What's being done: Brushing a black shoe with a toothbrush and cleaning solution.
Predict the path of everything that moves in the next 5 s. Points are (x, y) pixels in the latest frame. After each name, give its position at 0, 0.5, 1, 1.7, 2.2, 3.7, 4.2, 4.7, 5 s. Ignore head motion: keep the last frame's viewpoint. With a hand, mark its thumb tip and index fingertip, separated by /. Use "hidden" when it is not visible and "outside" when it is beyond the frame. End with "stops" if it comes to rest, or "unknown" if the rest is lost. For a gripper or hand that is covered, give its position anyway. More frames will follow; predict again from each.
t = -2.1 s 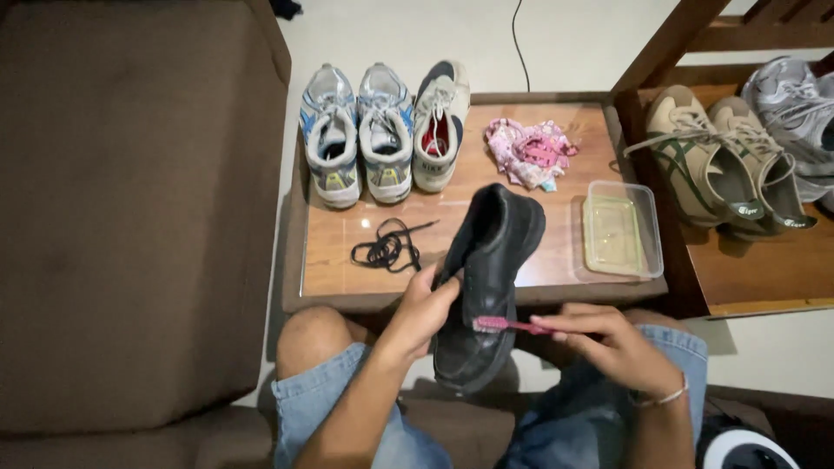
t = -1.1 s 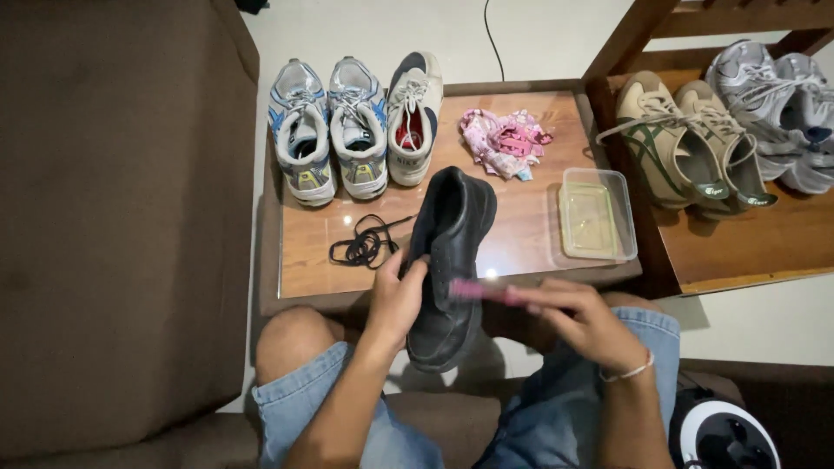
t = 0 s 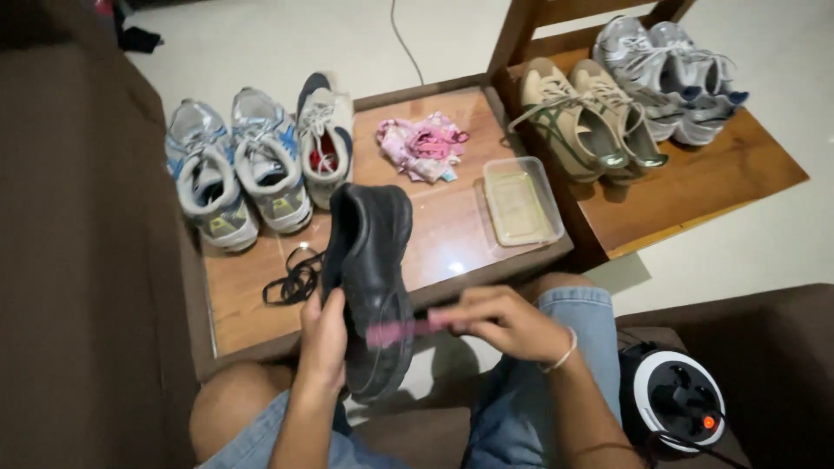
black leather shoe: (373, 289) (393, 307) (380, 296) (423, 373) outside outside outside outside outside
pink toothbrush: (414, 328) (450, 283) (522, 220) (489, 443) outside outside outside outside outside
left hand: (342, 288)/(348, 267) (362, 293)/(375, 277) (347, 282)/(367, 266) (388, 366)/(409, 340) outside outside outside outside outside
right hand: (460, 318)/(434, 308) (492, 288)/(468, 267) (535, 252)/(530, 224) (545, 453)/(525, 430) outside outside outside outside outside

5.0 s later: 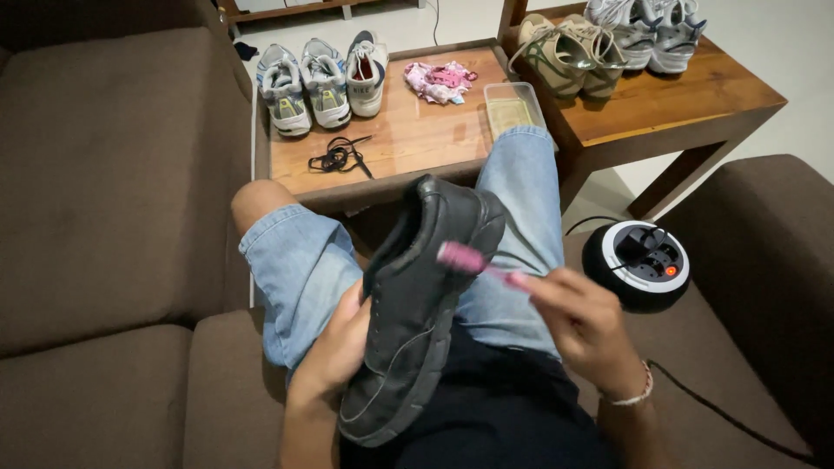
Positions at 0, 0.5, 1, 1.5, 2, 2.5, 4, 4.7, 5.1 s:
pink toothbrush: (493, 270) (468, 315) (497, 260) (487, 270) (483, 274) (478, 302) (473, 296) (480, 289) (479, 298)
left hand: (389, 283)/(404, 264) (393, 282)/(412, 271) (390, 278)/(405, 266) (392, 278)/(410, 271) (391, 277)/(409, 271) (397, 277)/(418, 266) (393, 276)/(412, 264) (403, 272)/(423, 267) (402, 274)/(420, 267)
right hand: (532, 304)/(517, 279) (521, 316)/(504, 298) (532, 300)/(518, 271) (524, 308)/(511, 280) (523, 306)/(512, 279) (528, 316)/(511, 293) (517, 325)/(496, 304) (520, 312)/(503, 289) (526, 316)/(507, 297)

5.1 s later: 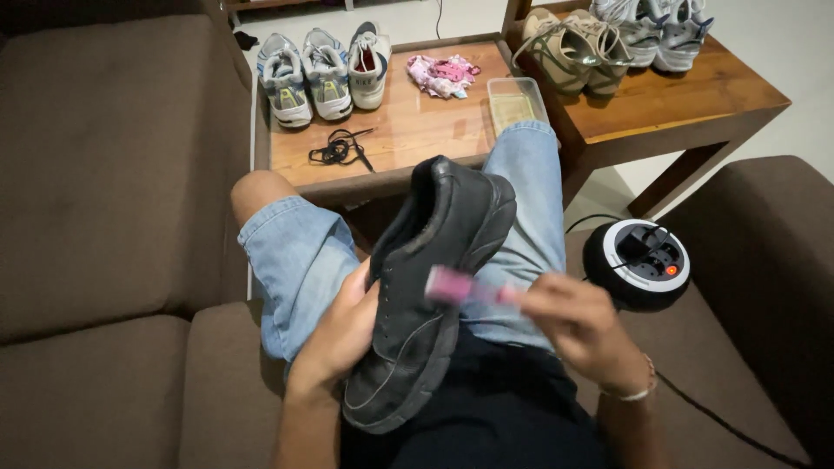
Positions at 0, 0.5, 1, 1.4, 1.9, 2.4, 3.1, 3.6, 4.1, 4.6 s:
pink toothbrush: (480, 292) (501, 259) (508, 238) (455, 322) (459, 350) (489, 287) (519, 236) (477, 273) (494, 261) (496, 259)
left hand: (402, 266)/(421, 260) (401, 265)/(421, 251) (395, 264)/(418, 245) (394, 261)/(414, 251) (391, 258)/(410, 243) (397, 268)/(418, 260) (403, 272)/(420, 272) (404, 266)/(423, 261) (402, 269)/(420, 270) (397, 271)/(416, 267)
right hand: (527, 310)/(509, 291) (536, 298)/(520, 279) (533, 278)/(521, 263) (508, 318)/(488, 302) (518, 335)/(490, 323) (537, 299)/(525, 272) (545, 285)/(532, 256) (516, 314)/(501, 286) (530, 301)/(516, 274) (527, 296)/(514, 269)

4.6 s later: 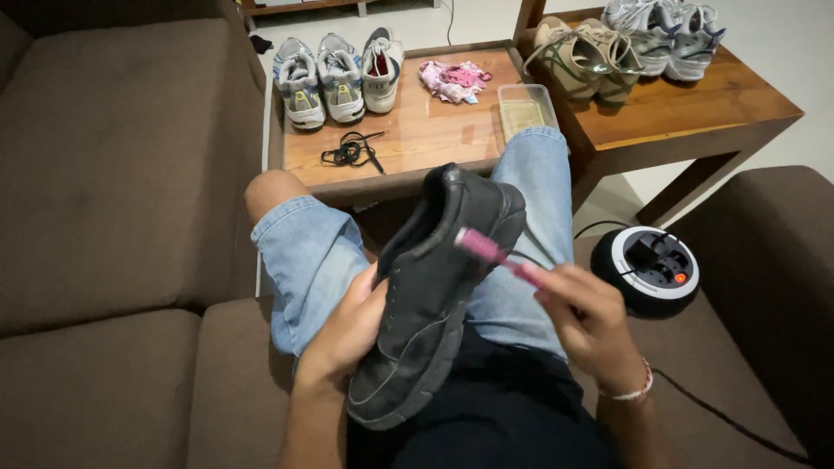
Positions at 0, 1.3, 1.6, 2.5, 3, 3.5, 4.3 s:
black leather shoe: (430, 294) (427, 286) (429, 298) (428, 300) (428, 302) (424, 292) (422, 262)
pink toothbrush: (506, 261) (495, 272) (520, 245) (501, 263) (485, 283) (491, 273) (504, 250)
left hand: (408, 269)/(427, 266) (405, 264)/(426, 263) (410, 274)/(431, 272) (415, 272)/(436, 269) (415, 275)/(433, 277) (410, 266)/(420, 234) (407, 267)/(385, 213)
right hand: (536, 298)/(524, 271) (536, 308)/(519, 283) (548, 292)/(533, 268) (539, 293)/(529, 264) (534, 304)/(518, 279) (541, 298)/(526, 267) (546, 282)/(536, 254)

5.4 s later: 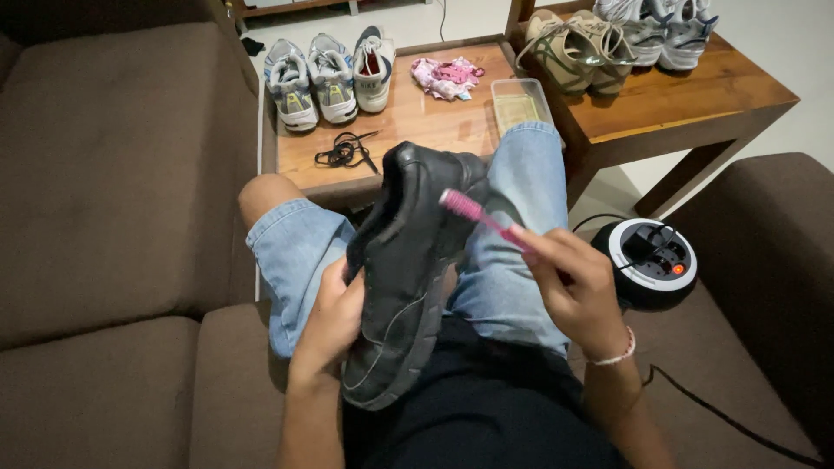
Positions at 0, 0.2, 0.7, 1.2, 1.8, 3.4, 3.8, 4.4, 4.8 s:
black leather shoe: (407, 271) (405, 265) (399, 266) (390, 269) (424, 287) (483, 177) (476, 221) (458, 249) (437, 259)
pink toothbrush: (490, 221) (468, 253) (450, 282) (461, 278) (485, 142) (615, 167) (610, 133) (551, 112) (500, 209)
left hand: (382, 250)/(401, 264) (379, 241)/(400, 253) (373, 244)/(396, 256) (359, 257)/(380, 261) (403, 261)/(419, 267) outside (444, 248)/(404, 207) (457, 315)/(444, 229) (444, 309)/(427, 238)
right hand: (525, 252)/(507, 233) (513, 261)/(493, 242) (499, 281)/(476, 269) (505, 276)/(484, 269) (490, 219)/(486, 174) (543, 175)/(570, 171) (553, 200)/(554, 172) (523, 184)/(515, 157) (533, 242)/(514, 219)

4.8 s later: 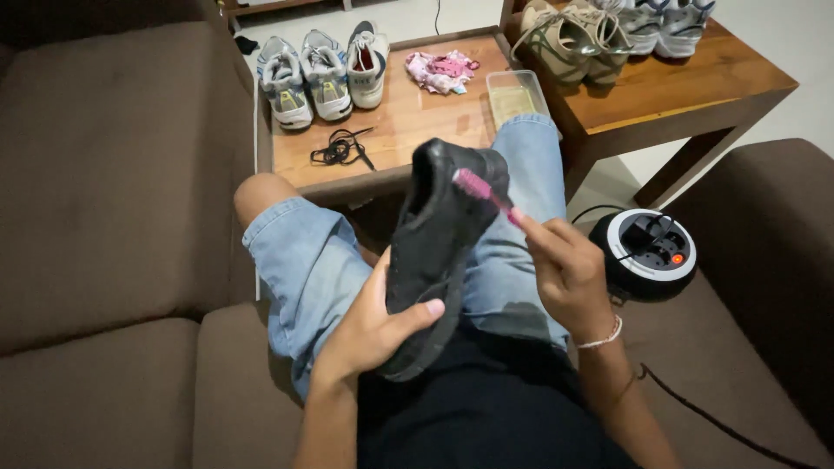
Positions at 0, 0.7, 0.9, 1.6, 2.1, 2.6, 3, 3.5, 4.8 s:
black leather shoe: (435, 253) (435, 258) (433, 257) (426, 269) (417, 310) (425, 298) (432, 287) (404, 67) (383, 114)
pink toothbrush: (498, 201) (477, 235) (468, 265) (478, 237) (472, 279) (466, 307) (509, 227) (487, 42) (479, 145)
left hand: (442, 304)/(425, 232) (439, 309)/(420, 238) (437, 308)/(420, 239) (431, 320)/(412, 252) (420, 363)/(383, 280) (416, 348)/(403, 272) (424, 338)/(409, 257) (388, 140)/(373, 55) (360, 94)/(366, 61)
right hand: (532, 234)/(512, 211) (515, 260)/(498, 239) (508, 281)/(486, 260) (515, 267)/(498, 239) (522, 308)/(496, 278) (525, 322)/(500, 311) (549, 269)/(537, 243) (541, 101)/(521, 73) (522, 173)/(497, 148)

